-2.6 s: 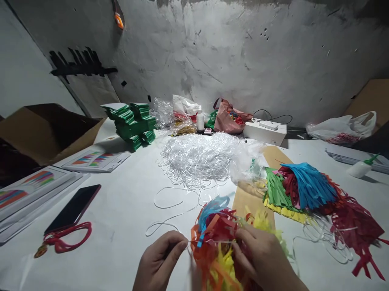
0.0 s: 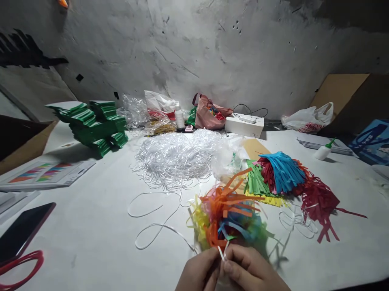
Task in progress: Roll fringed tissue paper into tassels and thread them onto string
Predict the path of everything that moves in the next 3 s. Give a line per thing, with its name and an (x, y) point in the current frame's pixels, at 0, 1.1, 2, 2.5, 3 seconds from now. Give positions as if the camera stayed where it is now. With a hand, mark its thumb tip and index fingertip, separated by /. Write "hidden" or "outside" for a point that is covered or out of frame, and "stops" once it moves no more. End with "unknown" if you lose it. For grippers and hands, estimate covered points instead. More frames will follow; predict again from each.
multicolored tissue tassel bunch on white string: (226, 220) (211, 266) (231, 279) (151, 233) (160, 245)
left hand: (221, 263)/(223, 272) (187, 245)/(202, 242) (220, 242)/(223, 251) (124, 199)/(130, 199) (151, 214)/(158, 213)
right hand: (223, 265)/(229, 281) (228, 249)/(230, 264) (237, 240)/(240, 255) (311, 213)/(312, 221) (272, 204)/(262, 195)

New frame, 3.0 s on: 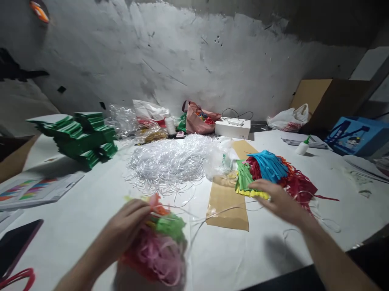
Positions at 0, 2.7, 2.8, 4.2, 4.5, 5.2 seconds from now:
multicolored tissue tassel bunch on white string: (157, 242) hidden (208, 285) (213, 278) (212, 274) (211, 267)
left hand: (147, 215)/(153, 214) (155, 235)/(160, 220) outside/(179, 239) (218, 290)/(202, 230) outside/(192, 230) outside/(211, 236)

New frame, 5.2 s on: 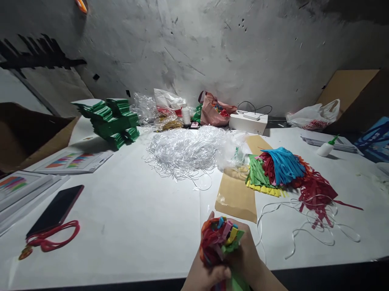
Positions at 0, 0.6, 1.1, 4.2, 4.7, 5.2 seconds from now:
multicolored tissue tassel bunch on white string: (220, 245) (208, 244) (209, 242) hidden (121, 238) (149, 221)
left hand: (226, 274)/(220, 220) (221, 252)/(220, 226) (214, 260)/(219, 236) unknown
right hand: (210, 242)/(221, 248) (218, 262)/(214, 222) (213, 241)/(211, 234) (233, 233)/(233, 241) (246, 216)/(240, 199) (203, 239)/(202, 241)

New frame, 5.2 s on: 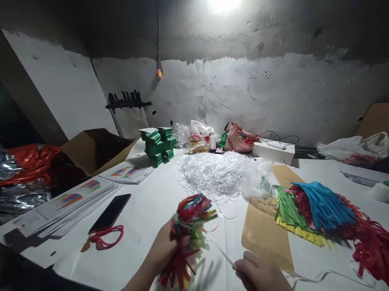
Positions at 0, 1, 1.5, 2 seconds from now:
multicolored tissue tassel bunch on white string: (188, 236) hidden hidden (242, 235)

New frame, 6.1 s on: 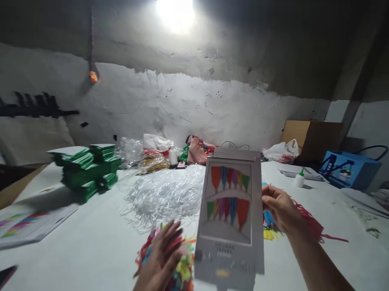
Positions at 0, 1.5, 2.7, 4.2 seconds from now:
flat white tassel bunting packaging box: (230, 218) outside outside outside
left hand: (178, 254)/(178, 228) outside outside outside
right hand: (258, 196)/(259, 197) outside outside outside

